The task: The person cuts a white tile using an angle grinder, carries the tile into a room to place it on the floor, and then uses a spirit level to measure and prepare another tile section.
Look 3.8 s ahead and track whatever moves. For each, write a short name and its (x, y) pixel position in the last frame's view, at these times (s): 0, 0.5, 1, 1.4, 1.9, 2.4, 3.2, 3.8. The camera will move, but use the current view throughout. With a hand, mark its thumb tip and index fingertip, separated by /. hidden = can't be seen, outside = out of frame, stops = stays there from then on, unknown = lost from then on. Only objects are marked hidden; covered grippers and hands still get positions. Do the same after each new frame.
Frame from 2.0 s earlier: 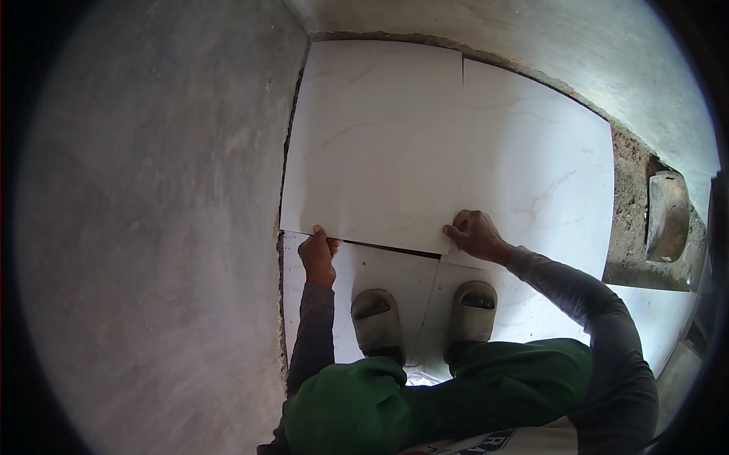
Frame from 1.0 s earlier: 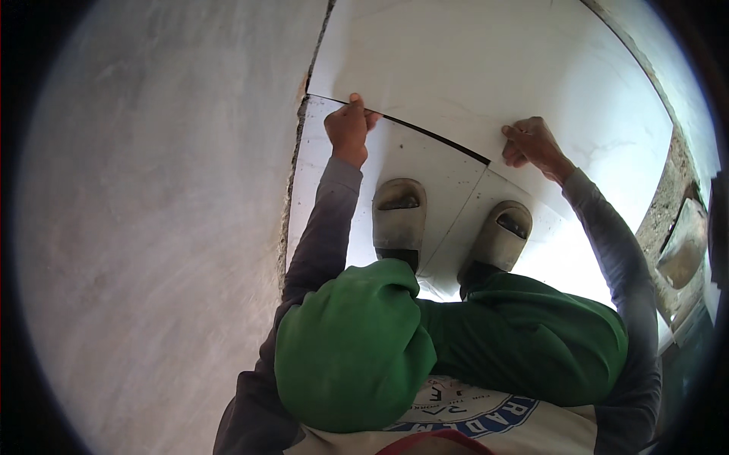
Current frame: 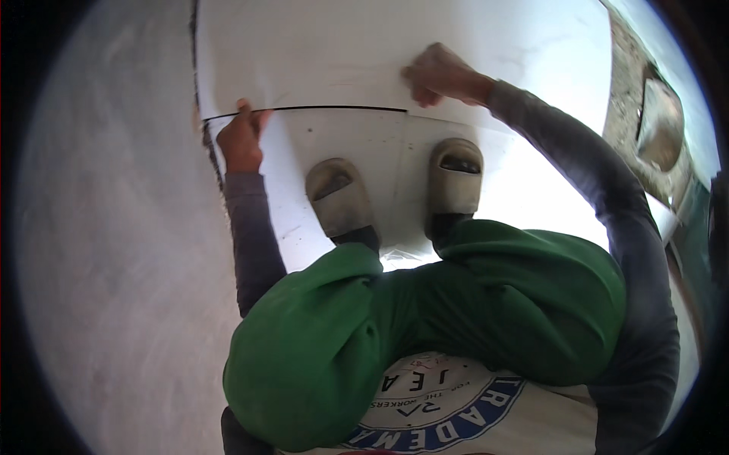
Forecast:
white marble-pattern tile: (298, 28) (302, 28) (309, 4) outside (299, 11) (311, 20) (302, 16) (300, 3)
white marble-pattern tile: (518, 45) (518, 45) (518, 45) (518, 45) (518, 45) (518, 45) (518, 45) (516, 13)
left hand: (252, 103)/(264, 115) (242, 107)/(249, 113) (235, 111)/(245, 117) (245, 101)/(260, 114) (246, 101)/(260, 111) (250, 102)/(258, 109) (248, 110)/(256, 108) (259, 113)/(258, 112)
right hand: (404, 71)/(418, 88) (349, 120)/(360, 124) (422, 61)/(424, 71) (409, 74)/(414, 79) (382, 87)/(393, 84) (417, 112)/(420, 103) (421, 113)/(418, 94) (402, 97)/(404, 86)

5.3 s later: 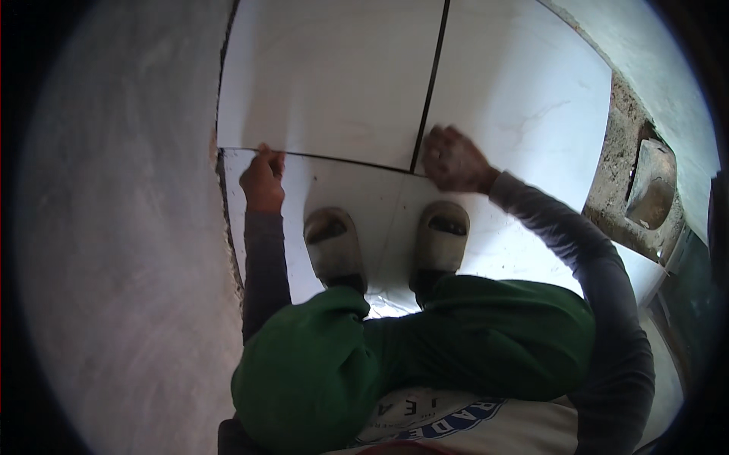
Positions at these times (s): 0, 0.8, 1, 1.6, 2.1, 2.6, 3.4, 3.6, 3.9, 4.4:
white marble-pattern tile: (330, 59) (333, 71) (326, 74) (339, 37) stops
white marble-pattern tile: (524, 91) (526, 99) (526, 99) (520, 111) (517, 98) (536, 103) (536, 103) (536, 103) (536, 103) (536, 130)
left hand: (273, 152)/(274, 154) (281, 165)/(284, 170) (275, 165)/(277, 166) (405, 151)/(387, 154) (453, 163)/(436, 139) (412, 88)/(382, 103) outside/(289, 437) (290, 439)/(274, 405) (459, 273)/(442, 263) (424, 127)/(391, 128)
right hand: (437, 168)/(439, 162) (416, 141)/(426, 157) (411, 142)/(425, 157) (574, 184)/(578, 191) (572, 182)/(581, 193) (597, 295)/(582, 263) outside outside/(538, 432) (558, 310)/(561, 300) (565, 189)/(565, 209)

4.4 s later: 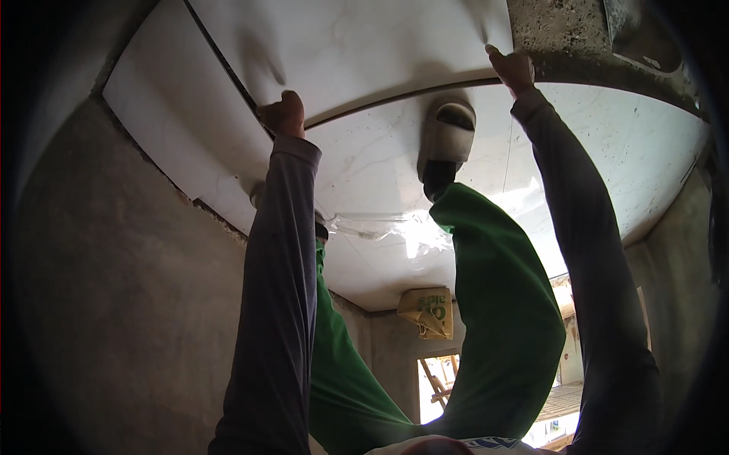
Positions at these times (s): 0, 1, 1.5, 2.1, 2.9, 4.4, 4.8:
white marble-pattern tile: (182, 102) (182, 102) (182, 102) (182, 102) (182, 102) (79, 136) (57, 90)
white marble-pattern tile: (364, 23) outside hidden hidden hidden hidden hidden
left hand: (283, 91)/(268, 105) (220, 150)/(219, 154) unknown
right hand: (484, 44)/(504, 64) (566, 65)/(580, 95) unknown

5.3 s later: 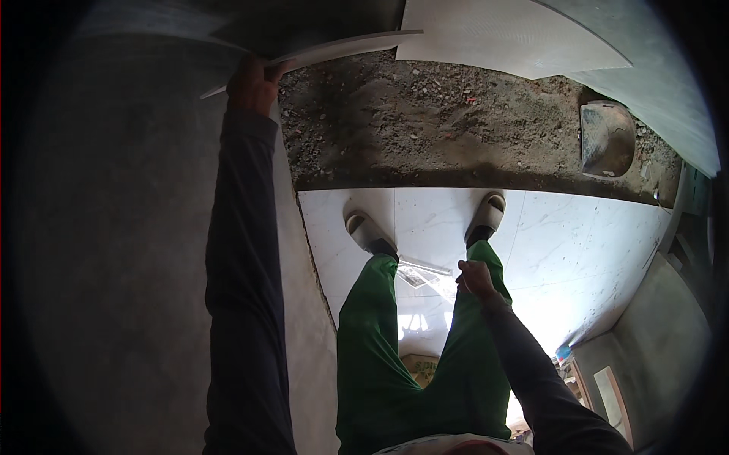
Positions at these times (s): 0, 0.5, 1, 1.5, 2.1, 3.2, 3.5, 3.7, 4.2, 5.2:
white marble-pattern tile: (325, 52) (326, 49) (305, 34) (313, 37) (313, 37) (313, 37) (313, 37) (313, 37) hidden hidden
left hand: (284, 63)/(266, 59) (277, 50)/(253, 47) (224, 6)/(235, 2) (373, 226)/(367, 222) (659, 219)/(643, 215) unknown
right hand: (458, 263)/(459, 274) (480, 288)/(478, 299) (470, 289)/(468, 295) (506, 287)/(503, 288) (557, 336)/(551, 337) (612, 315)/(607, 316) (635, 322)/(631, 320) (616, 325)/(609, 326) (556, 350)/(548, 351) (513, 406)/(511, 404)

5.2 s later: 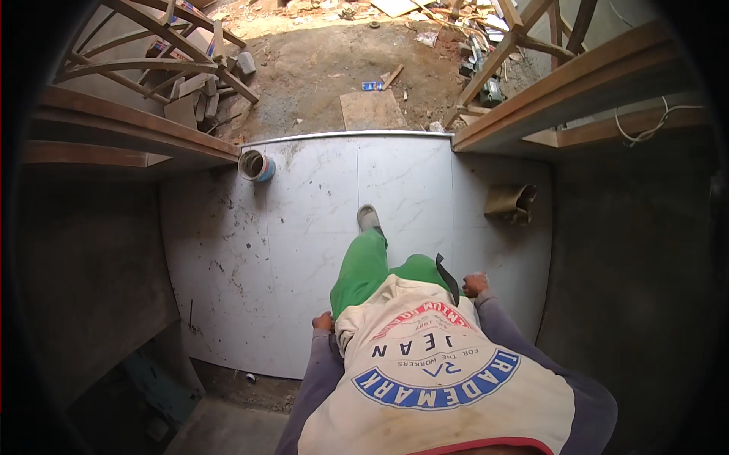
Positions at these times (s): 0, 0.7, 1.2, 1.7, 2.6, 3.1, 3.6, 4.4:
left hand: (328, 311)/(331, 313) (276, 109)/(270, 119) outside unknown
right hand: (461, 281)/(461, 282) (415, 110)/(415, 115) (350, 35)/(350, 45) unknown

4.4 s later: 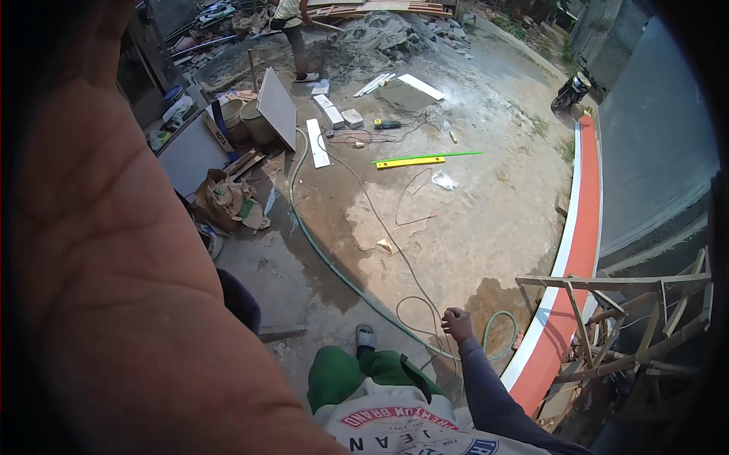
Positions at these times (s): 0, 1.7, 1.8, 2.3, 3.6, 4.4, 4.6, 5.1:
left hand: (246, 284)/(186, 82) (326, 121)/(327, 128) (324, 119)/(325, 127) (362, 151)/(362, 155) (424, 163)/(424, 169) (413, 162)/(414, 167) (410, 161)/(410, 166) (407, 150)/(408, 155)
right hand: (456, 318)/(453, 316) (427, 128)/(428, 132) (428, 136)/(429, 140) (431, 150)/(433, 153) (427, 155)/(425, 153) (422, 154)/(421, 152) (422, 155)/(421, 153) (415, 154)/(413, 153)

